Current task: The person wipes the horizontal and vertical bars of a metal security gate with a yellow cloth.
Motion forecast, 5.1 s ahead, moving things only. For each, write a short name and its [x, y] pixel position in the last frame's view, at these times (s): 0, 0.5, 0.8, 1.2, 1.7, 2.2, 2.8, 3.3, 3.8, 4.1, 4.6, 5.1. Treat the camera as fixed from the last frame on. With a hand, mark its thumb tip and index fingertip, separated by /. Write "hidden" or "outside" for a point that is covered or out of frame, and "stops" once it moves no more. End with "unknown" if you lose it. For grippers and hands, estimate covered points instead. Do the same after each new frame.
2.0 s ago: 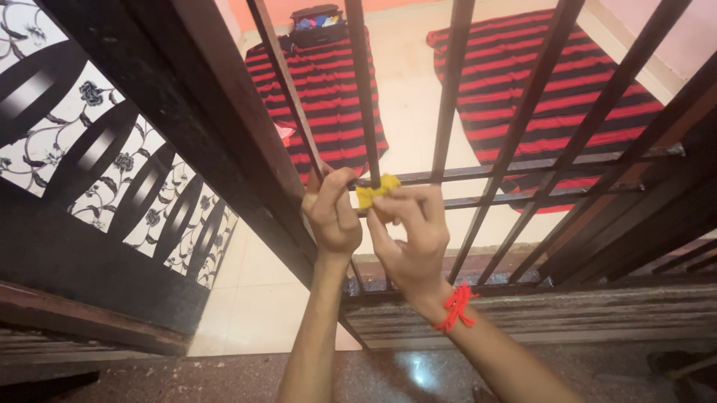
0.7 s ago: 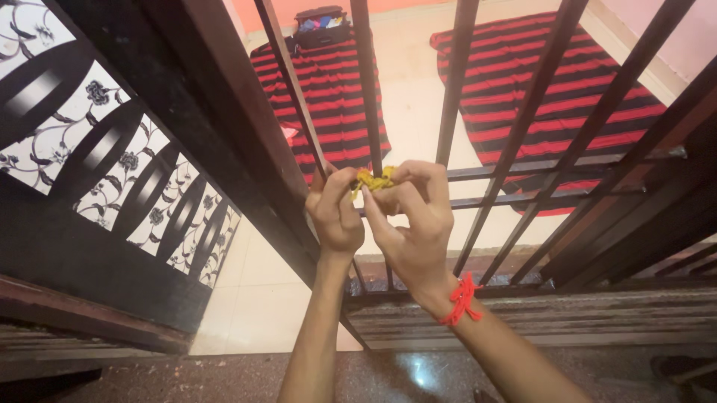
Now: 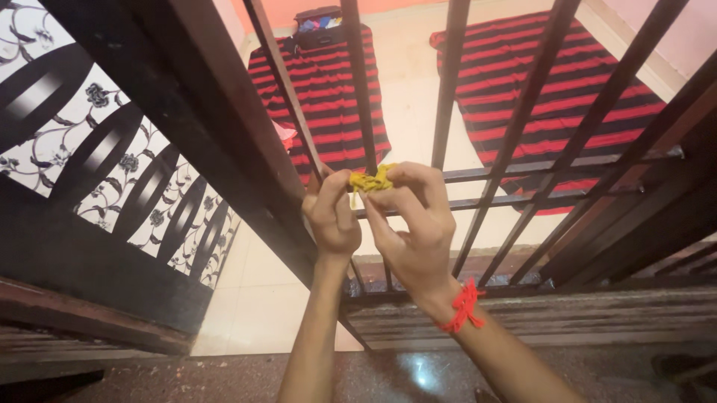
yellow cloth: [371, 180] [378, 221] [371, 179] [376, 226] [373, 189] [384, 197] [380, 210] [372, 203] [373, 184] [378, 214] [372, 189] [382, 193]
right hand: [368, 203]/[378, 200] [375, 235]/[382, 231] [374, 204]/[383, 200] [373, 240]/[379, 234] [371, 207]/[380, 201] [379, 208]/[395, 186] [374, 218]/[389, 200] [377, 219]/[385, 203] [378, 200]/[388, 184] [378, 223]/[387, 211] [373, 201]/[384, 189] [381, 203]/[398, 190]

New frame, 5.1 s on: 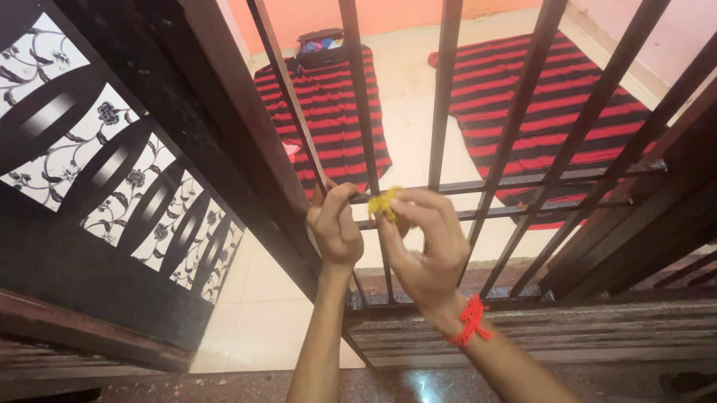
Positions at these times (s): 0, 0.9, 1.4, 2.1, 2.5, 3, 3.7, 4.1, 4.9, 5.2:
yellow cloth: [383, 205] [376, 195] [383, 226] [381, 209] [374, 199] [377, 213] [378, 238] [376, 227] [402, 212] [382, 188]
right hand: [382, 214]/[398, 202] [381, 212]/[375, 197] [374, 233]/[376, 223] [376, 225]/[369, 214] [371, 209]/[377, 192] [373, 229]/[382, 208] [374, 246]/[375, 232] [378, 238]/[377, 220] [418, 227]/[407, 199] [404, 214]/[384, 178]

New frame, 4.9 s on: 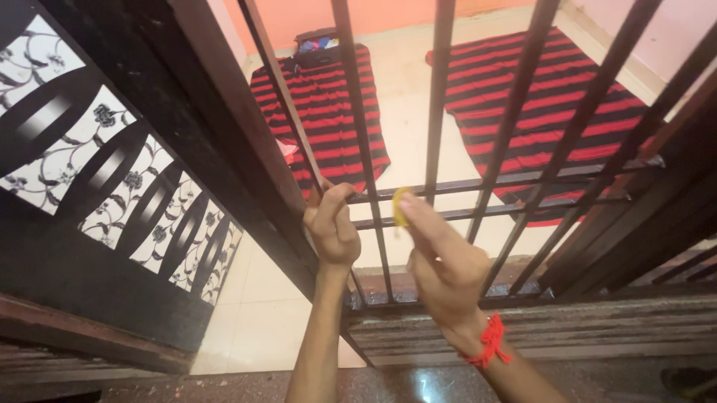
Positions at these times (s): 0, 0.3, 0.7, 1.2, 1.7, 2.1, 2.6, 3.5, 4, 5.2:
yellow cloth: [400, 207] [380, 184] [384, 199] [389, 217] [393, 233] [423, 204] [449, 199] [464, 211] [460, 211] [507, 217]
left hand: [339, 200]/[351, 188] [339, 199]/[350, 184] [340, 200]/[350, 185] [342, 203]/[352, 187] [342, 201]/[351, 186] [343, 204]/[351, 186] [344, 201]/[351, 186] [344, 203]/[351, 187] [346, 204]/[352, 187] [402, 213]/[374, 191]
right hand: [416, 222]/[405, 194] [402, 210]/[381, 173] [394, 226]/[386, 205] [408, 240]/[396, 213] [409, 246]/[409, 223] [442, 222]/[437, 200] [448, 228]/[441, 199] [476, 232]/[469, 204] [477, 237]/[472, 212] [520, 240]/[517, 217]

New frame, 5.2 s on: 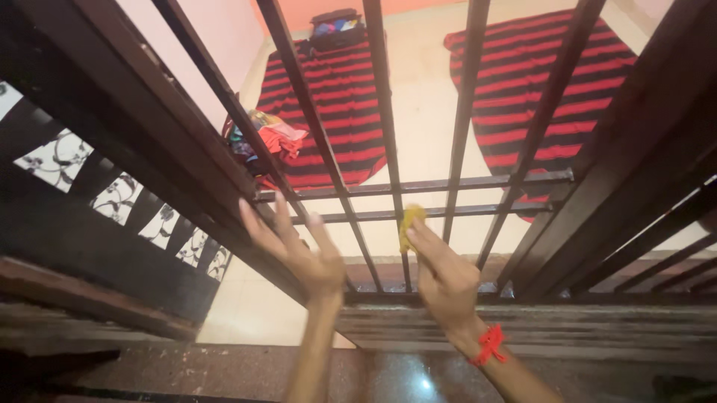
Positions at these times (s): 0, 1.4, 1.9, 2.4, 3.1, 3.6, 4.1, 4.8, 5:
yellow cloth: [411, 225] [423, 188] [427, 208] [407, 200] [493, 208] [483, 218] [461, 197] [470, 220] [456, 218]
left hand: [311, 218]/[279, 197] [359, 194]/[360, 182] [359, 201]/[360, 183] [362, 205]/[362, 187] [360, 202]/[361, 183] stops
right hand: [425, 247]/[416, 226] [431, 202]/[426, 177] [423, 220]/[419, 178] [419, 222]/[401, 181] [480, 226]/[485, 177] [500, 232]/[483, 189] [485, 222]/[467, 175] [497, 232]/[484, 195] [476, 230]/[463, 195]

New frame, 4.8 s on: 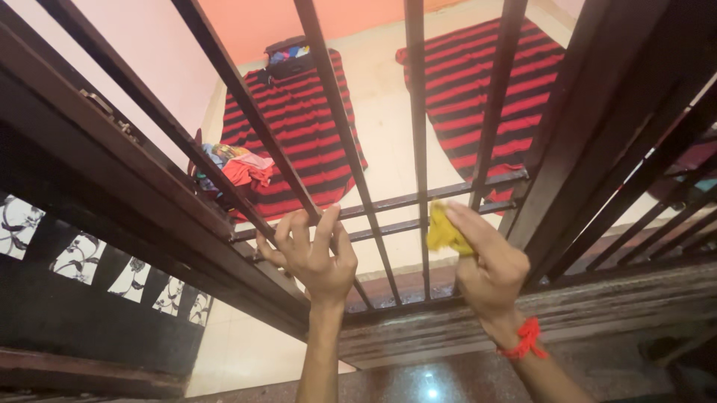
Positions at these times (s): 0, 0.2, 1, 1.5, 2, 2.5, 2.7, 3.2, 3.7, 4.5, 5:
yellow cloth: [445, 229] [432, 228] [430, 233] [416, 221] [429, 239] [420, 253] [396, 242] [381, 267] [368, 229] [390, 225] [389, 221]
left hand: [336, 224]/[337, 208] [334, 226]/[336, 208] [337, 225]/[338, 208] [337, 227]/[336, 209] [335, 226]/[338, 208] [336, 225]/[337, 209] [337, 225]/[336, 208] [340, 227]/[337, 209] [354, 265]/[344, 250] [386, 237]/[378, 232] [389, 232]/[382, 233]
right hand: [471, 237]/[454, 204] [452, 237]/[435, 206] [453, 253]/[437, 224] [419, 235]/[414, 222] [426, 246]/[428, 238] [424, 260]/[423, 253] [408, 251]/[407, 243] [392, 280]/[384, 270] [382, 241]/[377, 227] [427, 245]/[437, 227] [456, 195]/[490, 170]

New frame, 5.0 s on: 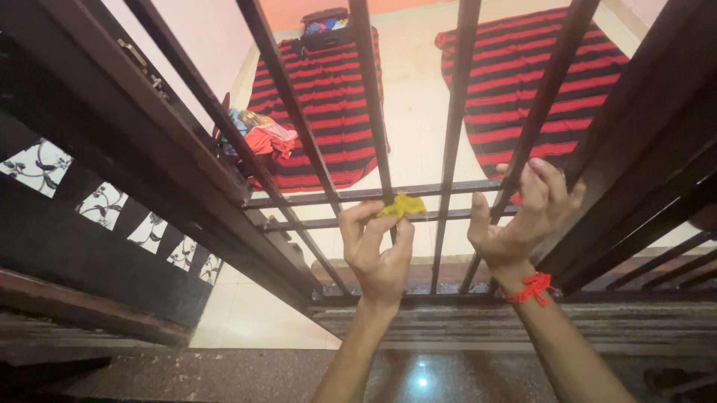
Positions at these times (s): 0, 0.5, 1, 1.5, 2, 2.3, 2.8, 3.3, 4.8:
yellow cloth: [403, 206] [406, 223] [392, 221] [392, 208] [395, 216] [396, 207] [404, 207] [400, 241] [399, 253]
left hand: [402, 218]/[394, 218] [403, 235]/[398, 233] [392, 231]/[384, 230] [387, 215]/[389, 201] [402, 222]/[394, 219] [400, 222]/[392, 221] [398, 214]/[389, 212] [398, 249]/[394, 248] [403, 259]/[402, 255]

